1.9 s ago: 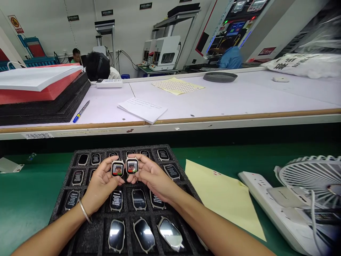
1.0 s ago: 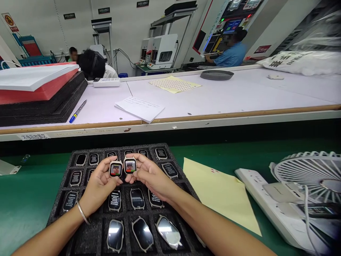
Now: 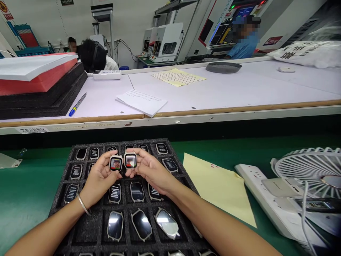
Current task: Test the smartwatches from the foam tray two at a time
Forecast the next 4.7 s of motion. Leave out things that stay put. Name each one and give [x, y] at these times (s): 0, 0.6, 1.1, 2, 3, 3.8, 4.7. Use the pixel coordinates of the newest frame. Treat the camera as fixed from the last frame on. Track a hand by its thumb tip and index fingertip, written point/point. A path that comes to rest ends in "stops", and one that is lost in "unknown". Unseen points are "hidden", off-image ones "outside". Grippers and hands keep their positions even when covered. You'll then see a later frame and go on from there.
left hand: [123, 172]/[118, 152] [121, 172]/[117, 153] [121, 170]/[117, 154] [119, 167]/[119, 157] [116, 167]/[115, 150] [120, 170]/[115, 152] [119, 167]/[114, 156]

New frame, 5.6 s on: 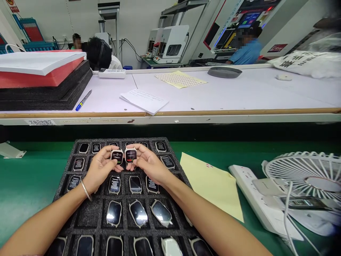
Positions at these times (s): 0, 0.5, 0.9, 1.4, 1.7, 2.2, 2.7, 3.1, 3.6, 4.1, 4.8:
silver smartwatch: [117, 157] [115, 153] [115, 154] [116, 155] [117, 155] [113, 154] [82, 189] [66, 215] [67, 194] stops
silver smartwatch: [131, 155] [134, 150] [133, 152] [134, 153] [135, 154] [132, 153] [166, 169] [175, 187] [169, 169] stops
black foam tray: [125, 193] [125, 193] [125, 193] [125, 193] [125, 193] [125, 193] [125, 193] [125, 193] [125, 196] [124, 178] [124, 179]
left hand: [119, 159]/[118, 150] [118, 158]/[115, 146] [115, 153]/[115, 145] [114, 152]/[116, 146] [116, 152]/[117, 146] [122, 161]/[116, 146] [86, 198]/[87, 178] [62, 223]/[68, 202] [36, 222]/[49, 196] [38, 200]/[62, 186] [117, 202]/[110, 195]
right hand: [131, 162]/[127, 148] [135, 159]/[131, 144] [134, 160]/[130, 145] [134, 159]/[131, 146] [132, 155]/[131, 148] [132, 160]/[129, 144] [164, 181]/[159, 161] [176, 194]/[165, 176] [210, 204]/[194, 181] [208, 193]/[186, 178] [139, 194]/[145, 193]

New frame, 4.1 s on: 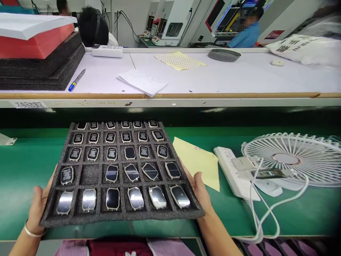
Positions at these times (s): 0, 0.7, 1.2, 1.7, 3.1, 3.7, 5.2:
silver smartwatch: [111, 174] [111, 174] [112, 173] [128, 161] [107, 149] [107, 150] [109, 154]
silver smartwatch: [132, 173] [132, 173] [131, 172] [124, 144] [125, 149] [124, 150] [128, 151]
left hand: [36, 185]/[59, 171] [115, 181]/[108, 176] [109, 178]/[110, 171] [134, 163]/[127, 156] [114, 151]/[112, 142] [114, 152]/[112, 143] [117, 156]/[115, 147]
right hand: [196, 169]/[177, 159] [136, 174]/[140, 172] [132, 172]/[130, 172] [127, 144]/[121, 138] [129, 153]/[121, 141] [129, 154]/[121, 140] [136, 153]/[127, 148]

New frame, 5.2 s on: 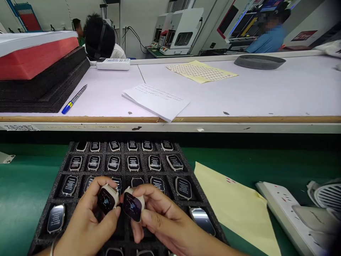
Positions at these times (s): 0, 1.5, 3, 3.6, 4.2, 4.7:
silver smartwatch: [133, 206] [132, 206] [130, 199] stops
right hand: [145, 214]/[132, 197] [143, 213]/[129, 197] [141, 202]/[132, 185] [139, 204]/[130, 186] stops

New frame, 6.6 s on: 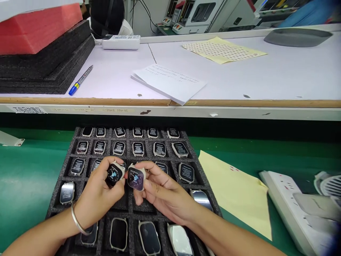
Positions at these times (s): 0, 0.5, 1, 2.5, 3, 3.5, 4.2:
silver smartwatch: [114, 175] [119, 166] [120, 172] [123, 176] stops
silver smartwatch: [136, 178] [141, 169] [138, 171] [141, 176] [141, 174] stops
left hand: [121, 177]/[122, 164] [122, 167]/[120, 149] [119, 170]/[120, 155] [126, 178]/[123, 162] [123, 178]/[123, 162] [122, 180]/[122, 161] [122, 183]/[123, 160]
right hand: [145, 183]/[136, 168] [145, 175]/[138, 154] [138, 179]/[134, 157] [136, 178]/[136, 164] [137, 178]/[134, 163] [137, 178]/[133, 163] [140, 171]/[134, 162]

